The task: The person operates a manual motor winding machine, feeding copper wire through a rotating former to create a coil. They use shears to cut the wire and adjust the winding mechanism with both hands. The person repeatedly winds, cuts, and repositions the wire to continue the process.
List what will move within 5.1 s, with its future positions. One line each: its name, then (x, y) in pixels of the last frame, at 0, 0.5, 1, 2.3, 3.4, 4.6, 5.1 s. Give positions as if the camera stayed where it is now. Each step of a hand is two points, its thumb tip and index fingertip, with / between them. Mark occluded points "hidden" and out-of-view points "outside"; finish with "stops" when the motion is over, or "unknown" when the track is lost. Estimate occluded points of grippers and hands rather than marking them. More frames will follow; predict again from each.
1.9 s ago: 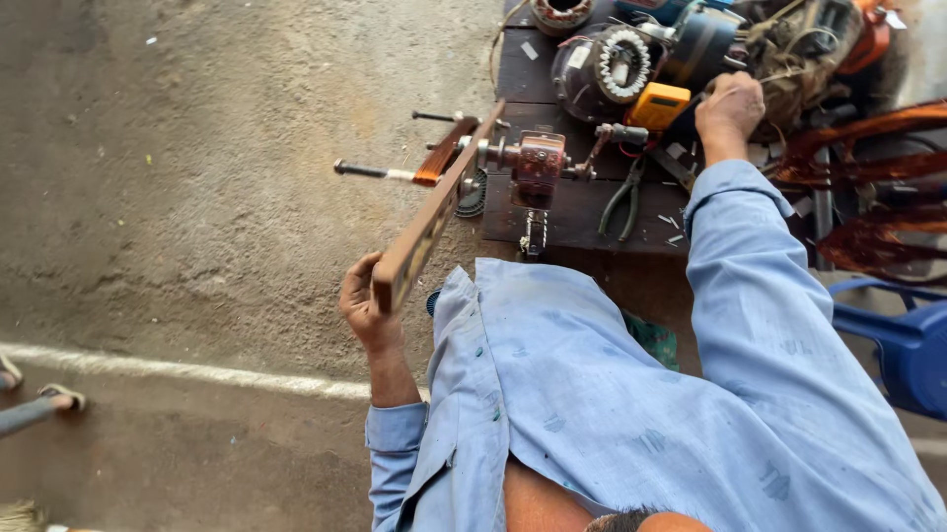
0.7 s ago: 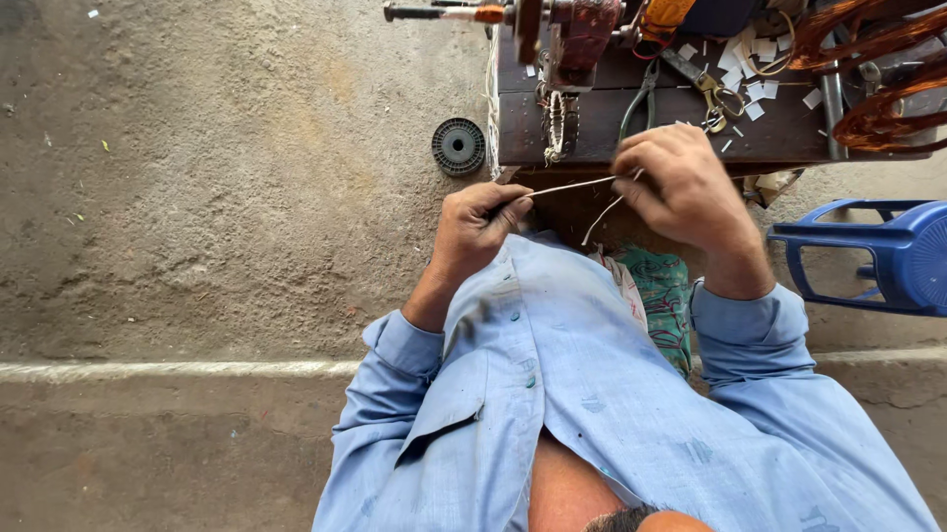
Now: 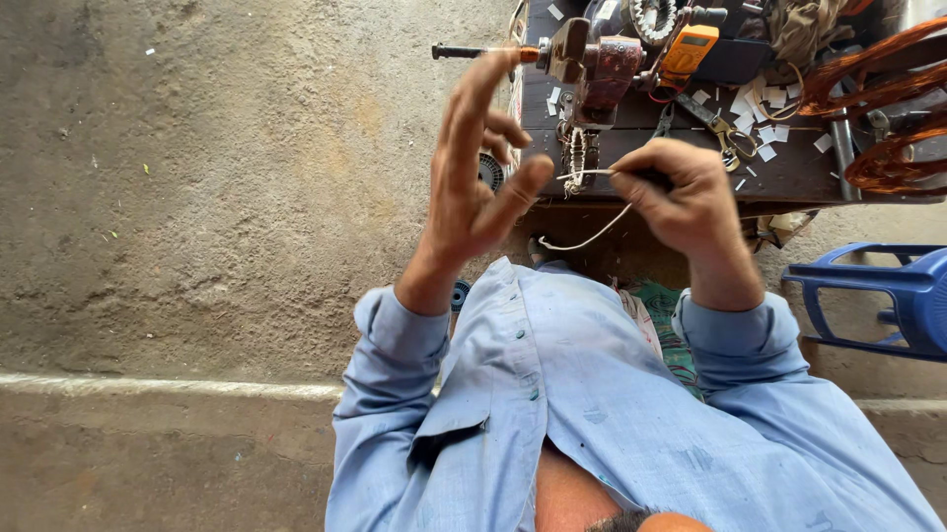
metal winding former bar with copper coil: (562, 52) (547, 55) (550, 51) (546, 45) (544, 28) stops
piece of white string: (618, 210) (633, 113) outside outside hidden outside outside
left hand: (536, 161)/(500, 65) (548, 208)/(561, 209) (554, 213)/(555, 195) outside outside outside outside
right hand: (615, 181)/(616, 173) (663, 99)/(655, 90) outside outside outside outside outside

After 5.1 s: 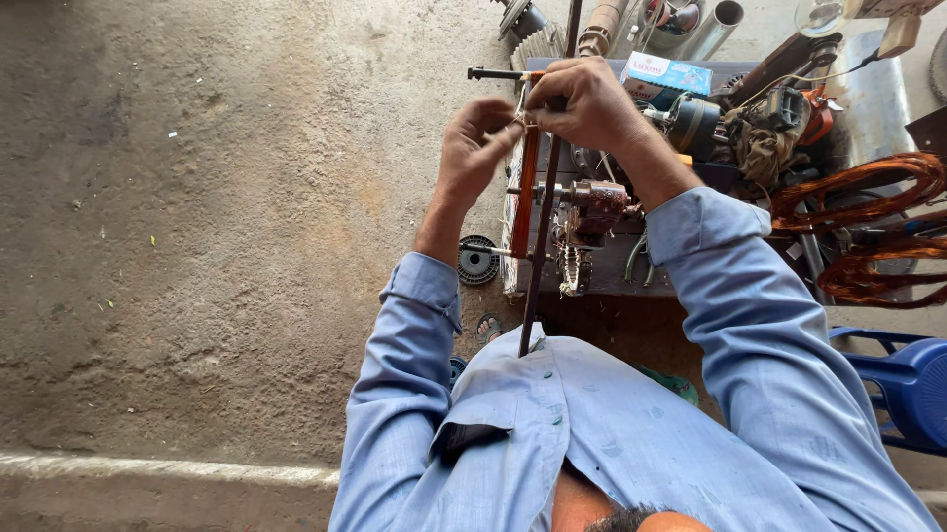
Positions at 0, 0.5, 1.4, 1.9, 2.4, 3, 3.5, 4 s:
piece of white string: (521, 112) (528, 112) (546, 131) (538, 132) (529, 133) (535, 121) (556, 125) (543, 206)
left hand: (513, 124)/(510, 108) (517, 119)/(523, 115) (494, 123)/(495, 125) (526, 147)/(528, 139) (529, 159)/(521, 151) (516, 122)/(524, 119) (510, 114)/(508, 110) (503, 120)/(508, 120)
right hand: (530, 119)/(529, 108) (540, 107)/(544, 97) (576, 149)/(588, 150) (534, 152)/(525, 131) (528, 136)/(534, 132) (550, 126)/(566, 119) (580, 133)/(605, 135) (537, 275)/(545, 261)

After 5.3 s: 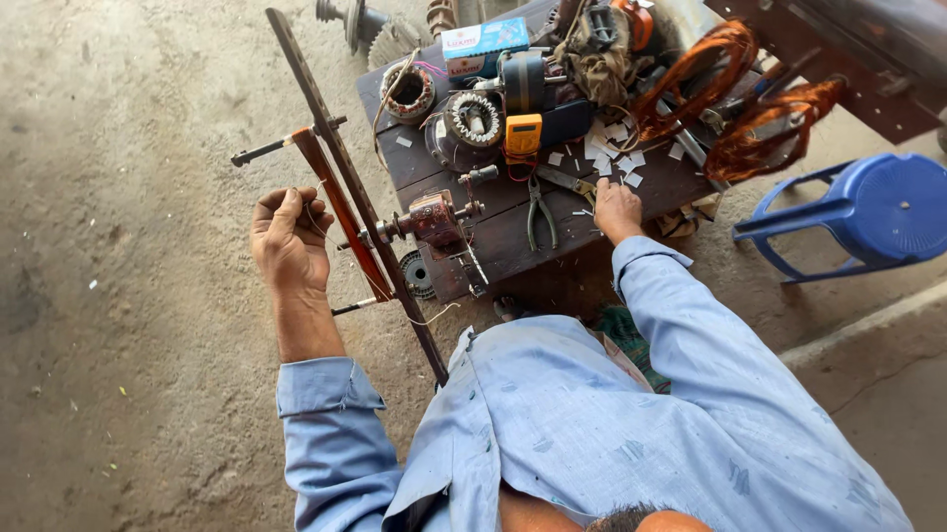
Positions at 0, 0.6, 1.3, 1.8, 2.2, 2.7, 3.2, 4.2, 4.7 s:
piece of white string: (407, 310) (375, 292) (390, 296) (384, 275) (384, 277) (382, 277) (382, 280) (389, 296) (466, 252)
brass-handled shears: (583, 188) (580, 205) (580, 217) (404, 256) (390, 237) (383, 235) (383, 233) (528, 177) (588, 208)
left hand: (289, 193)/(287, 192) (292, 206)/(289, 206) (291, 201)/(285, 193) (303, 188)/(295, 178) (323, 189)/(318, 182) (322, 188)/(318, 183) (321, 190)/(316, 186) (324, 254)/(328, 254) (460, 251)/(466, 251)
right hand: (600, 193)/(601, 181) (593, 221)/(595, 208) (579, 254)/(581, 262) (441, 275)/(456, 291) (416, 256)/(433, 271) (405, 258)/(419, 269) (404, 253)/(418, 271) (499, 235)/(504, 234) (562, 213)/(567, 231)

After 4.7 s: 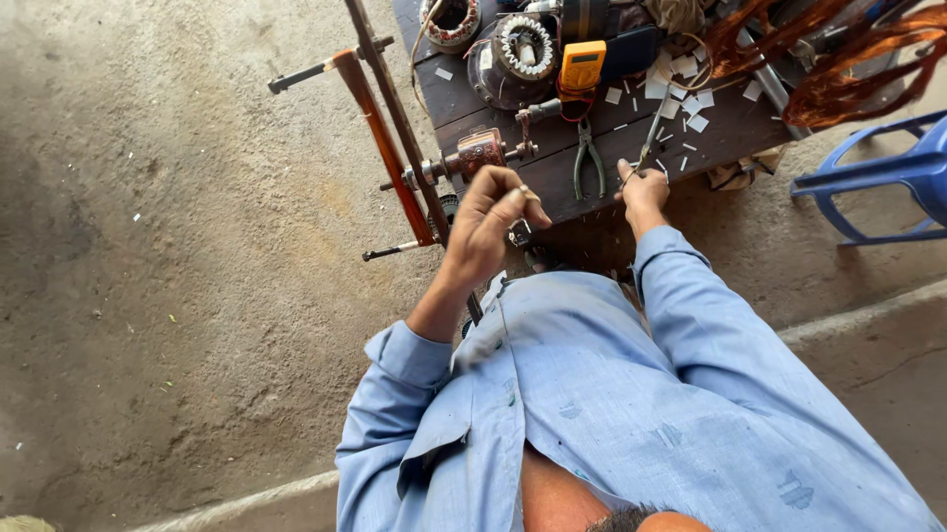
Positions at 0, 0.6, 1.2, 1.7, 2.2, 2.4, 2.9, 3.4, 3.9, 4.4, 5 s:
metal winding former bar with copper coil: (411, 168) (411, 168) (411, 168) (415, 171) (426, 171) (425, 171) (428, 191) (449, 173) (428, 168) (458, 162) (429, 141)
winding machine crank handle: (542, 109) (542, 109) (542, 109) (530, 105) (550, 112) (551, 112) (546, 111) (545, 88) (538, 77) (528, 71) (523, 109)
piece of white string: (524, 192) (516, 191) (614, 80) hidden hidden hidden hidden hidden hidden hidden hidden
brass-handled shears: (647, 151) (629, 158) stops
left hand: (517, 191)/(523, 191) (469, 164)/(477, 160) (353, 329)/(353, 327) (439, 246)/(403, 222) (428, 274)/(436, 258) (425, 292)/(432, 274) (430, 331)/(439, 313) (439, 355)/(447, 339) (459, 366)/(466, 345) (462, 369)/(468, 350) (461, 375)/(464, 358)
right hand: (617, 155)/(621, 175) (547, 209)/(539, 200) (643, 86)/(647, 79) (535, 100)/(538, 88) (560, 112)/(557, 104) (565, 107)/(562, 103) (572, 103)/(553, 94) (560, 80)/(546, 71) (547, 71)/(536, 65) (527, 56)/(519, 51) (499, 95)/(500, 82)

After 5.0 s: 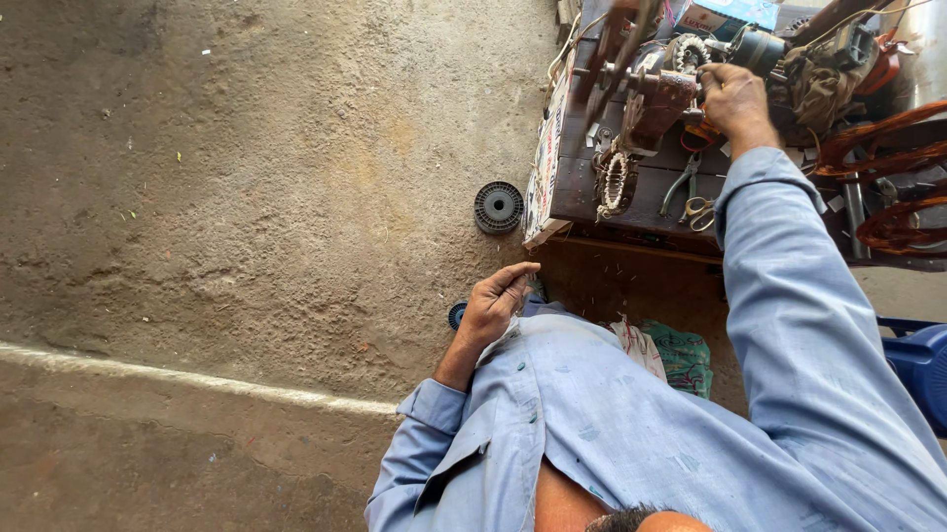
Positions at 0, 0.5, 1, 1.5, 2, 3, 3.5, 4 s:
winding machine crank handle: (716, 78) (685, 144) (694, 177) (752, 93) (728, 54) (747, 109) (722, 70) (692, 178)
right hand: (696, 61)/(697, 55) (670, 141)/(669, 136) (690, 185)/(687, 173) (753, 98)/(753, 93) (711, 53)/(712, 39) (745, 115)/(743, 108) (699, 66)/(698, 58) (680, 183)/(682, 171)

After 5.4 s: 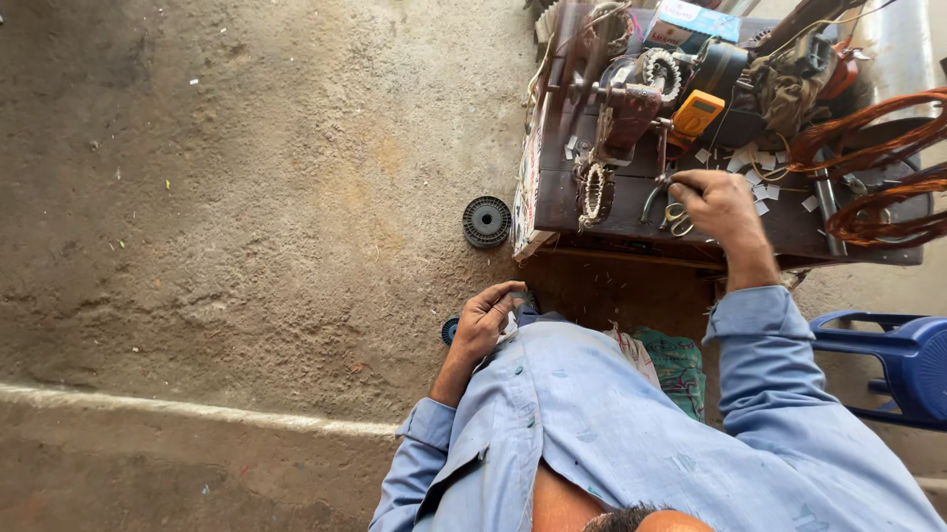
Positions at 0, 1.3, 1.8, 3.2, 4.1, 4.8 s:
winding machine crank handle: (681, 180) (683, 183) (722, 52) (726, 55) (689, 175) (698, 92)
right hand: (671, 187)/(671, 175) (673, 183)/(671, 173) (704, 51)/(705, 40) (705, 49)/(706, 40) (681, 173)/(677, 166) (674, 83)/(676, 81)

